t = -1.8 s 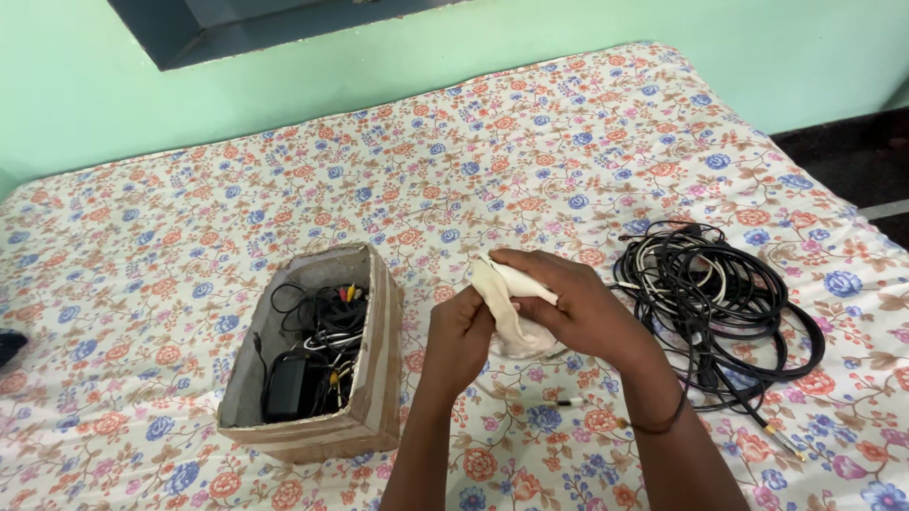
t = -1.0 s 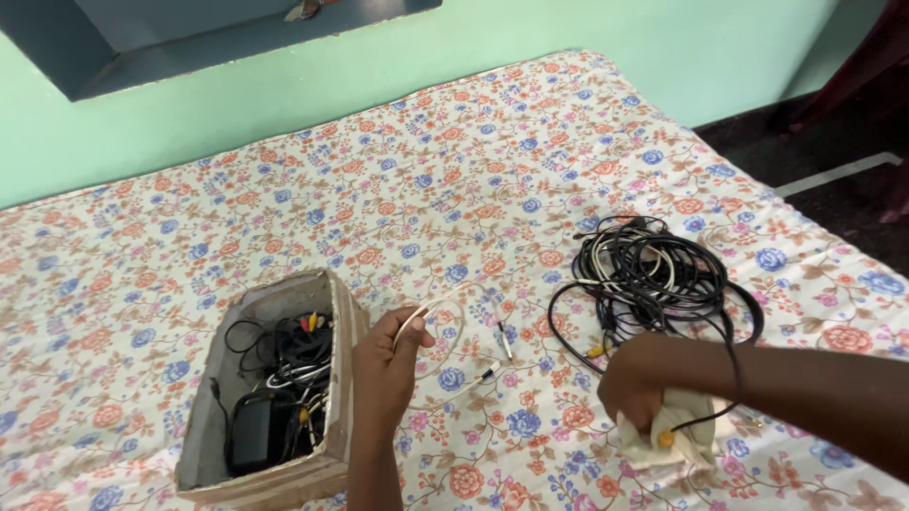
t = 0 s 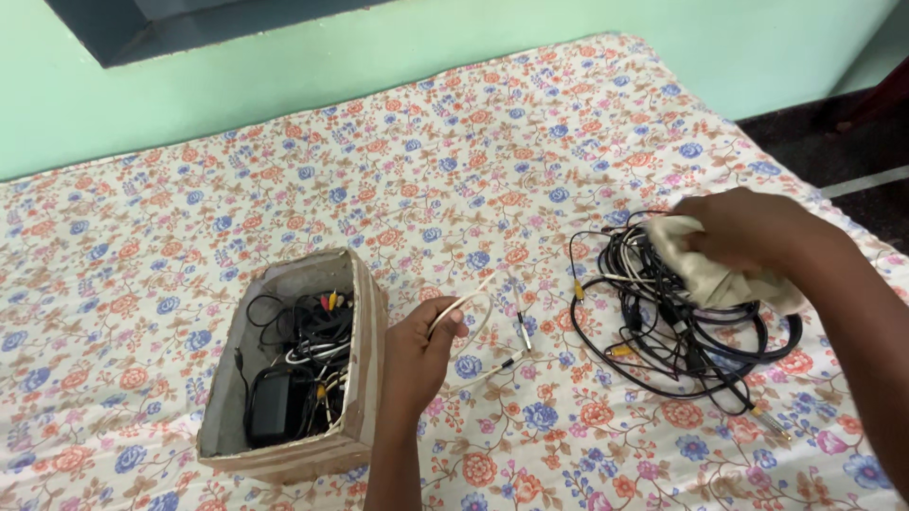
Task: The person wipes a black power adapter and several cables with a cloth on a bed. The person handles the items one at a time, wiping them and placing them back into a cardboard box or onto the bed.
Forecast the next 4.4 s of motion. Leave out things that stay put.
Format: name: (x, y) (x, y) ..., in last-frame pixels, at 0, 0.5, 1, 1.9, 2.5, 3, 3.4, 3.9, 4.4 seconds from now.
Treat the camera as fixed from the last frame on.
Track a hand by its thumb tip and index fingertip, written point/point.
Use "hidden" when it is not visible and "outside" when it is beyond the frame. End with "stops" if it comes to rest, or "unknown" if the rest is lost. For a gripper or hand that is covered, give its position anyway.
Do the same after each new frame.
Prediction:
cream wiping cloth: (714, 270) (475, 313) (582, 243) (599, 238) (535, 315) (467, 274) (566, 271) (508, 304) (451, 329)
white cable: (477, 295) (467, 390) (483, 248) (512, 273) (460, 296) (560, 286) (504, 267) (466, 290) (481, 336)
left hand: (458, 313)/(462, 306) (451, 324)/(461, 315) (403, 321)/(422, 311) (438, 329)/(457, 318) (411, 323)/(428, 314) (461, 335)/(463, 323) (426, 315)/(441, 315) (430, 309)/(443, 304) (462, 316)/(473, 311)
right hand: (680, 239)/(675, 230) (483, 328)/(447, 268) (598, 213)/(613, 182) (608, 219)/(611, 206) (513, 302)/(488, 266) (490, 336)/(458, 290) (565, 262)/(544, 219) (532, 294)/(497, 261) (486, 353)/(445, 301)

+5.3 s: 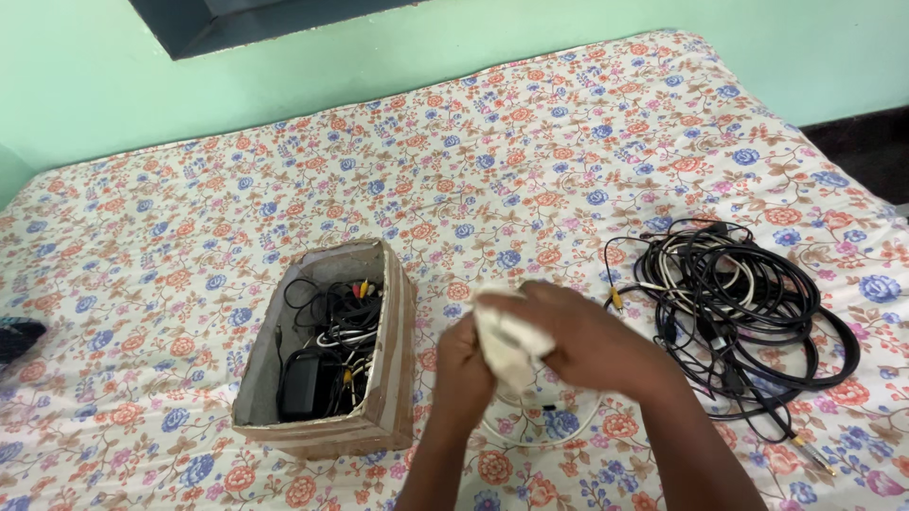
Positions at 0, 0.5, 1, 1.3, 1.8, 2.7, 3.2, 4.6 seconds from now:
cream wiping cloth: (507, 341) (599, 277) (549, 318) (623, 273) (485, 322) (484, 375) (650, 279) (521, 312)
white cable: (540, 437) (580, 374) (549, 310) (532, 275) (557, 298) (610, 349) (500, 245) (476, 314)
left hand: (494, 322)/(512, 321) (504, 329)/(478, 292) (523, 325)/(512, 304) (466, 313)/(472, 327) (486, 315)/(502, 310) (502, 329)/(508, 318) (395, 300)/(428, 295) (461, 330)/(478, 320)
right hand: (544, 351)/(489, 297) (610, 287)/(591, 226) (569, 326)/(526, 278) (643, 276)/(620, 232) (528, 351)/(485, 295) (524, 396)/(466, 351) (667, 282)/(655, 231) (547, 324)/(512, 263)

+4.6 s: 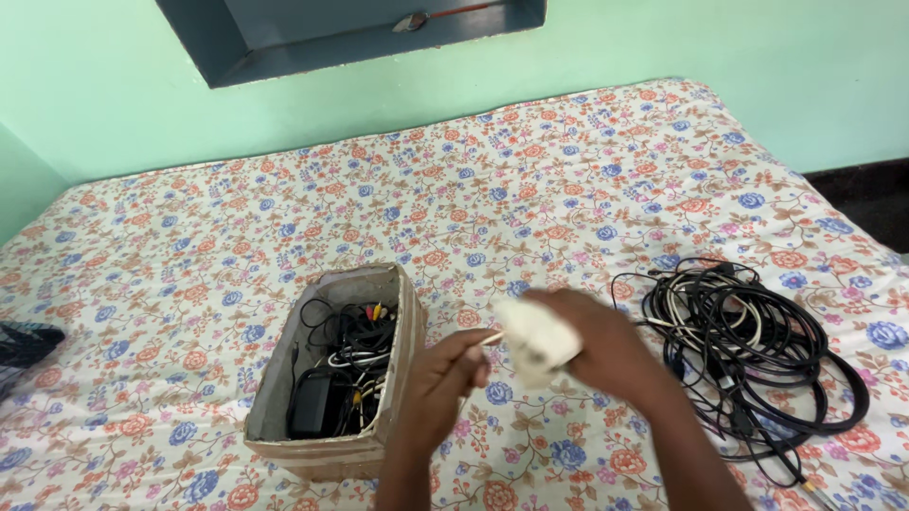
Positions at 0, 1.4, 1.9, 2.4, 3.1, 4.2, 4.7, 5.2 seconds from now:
cream wiping cloth: (534, 341) (579, 323) (566, 351) (612, 302) (642, 299) (525, 344) (596, 308) (645, 286)
white cable: (490, 341) (504, 322) (426, 365) (499, 295) (477, 326) (662, 368) (523, 275) (503, 318)
left hand: (474, 356)/(492, 346) (469, 342)/(495, 338) (509, 352)/(524, 341) (460, 342)/(451, 309) (467, 334)/(473, 334) (503, 361)/(509, 349) (499, 349)/(504, 354) (486, 353)/(495, 342)
right hand: (559, 354)/(526, 293) (580, 336)/(559, 291) (586, 361)/(569, 297) (632, 322)/(601, 274) (643, 331)/(627, 269) (564, 361)/(518, 305) (618, 348)/(582, 277) (633, 328)/(617, 261)

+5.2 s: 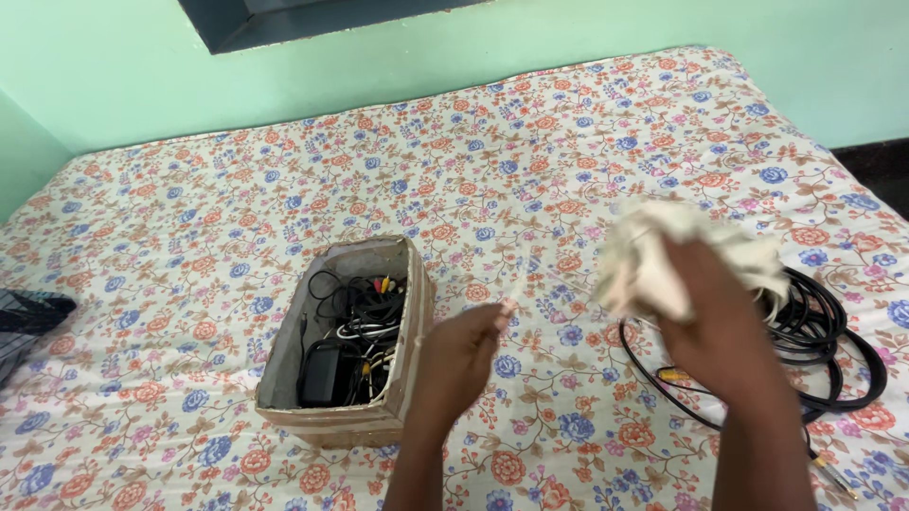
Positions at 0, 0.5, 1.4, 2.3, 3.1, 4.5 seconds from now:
cream wiping cloth: (665, 258) (716, 245) (707, 246) (572, 306) (615, 268) (648, 294)
white cable: (514, 291) (583, 278) (589, 269) (732, 293) (732, 295) (576, 269)
left hand: (497, 326)/(506, 315) (489, 326)/(494, 323) (493, 324)/(502, 317) (514, 326)/(526, 326) (492, 311)/(501, 300) (454, 303)/(465, 291)
right hand: (649, 302)/(635, 232) (717, 257)/(705, 201) (687, 269)/(698, 220) (607, 340)/(559, 275) (603, 309)/(611, 234) (641, 324)/(634, 247)

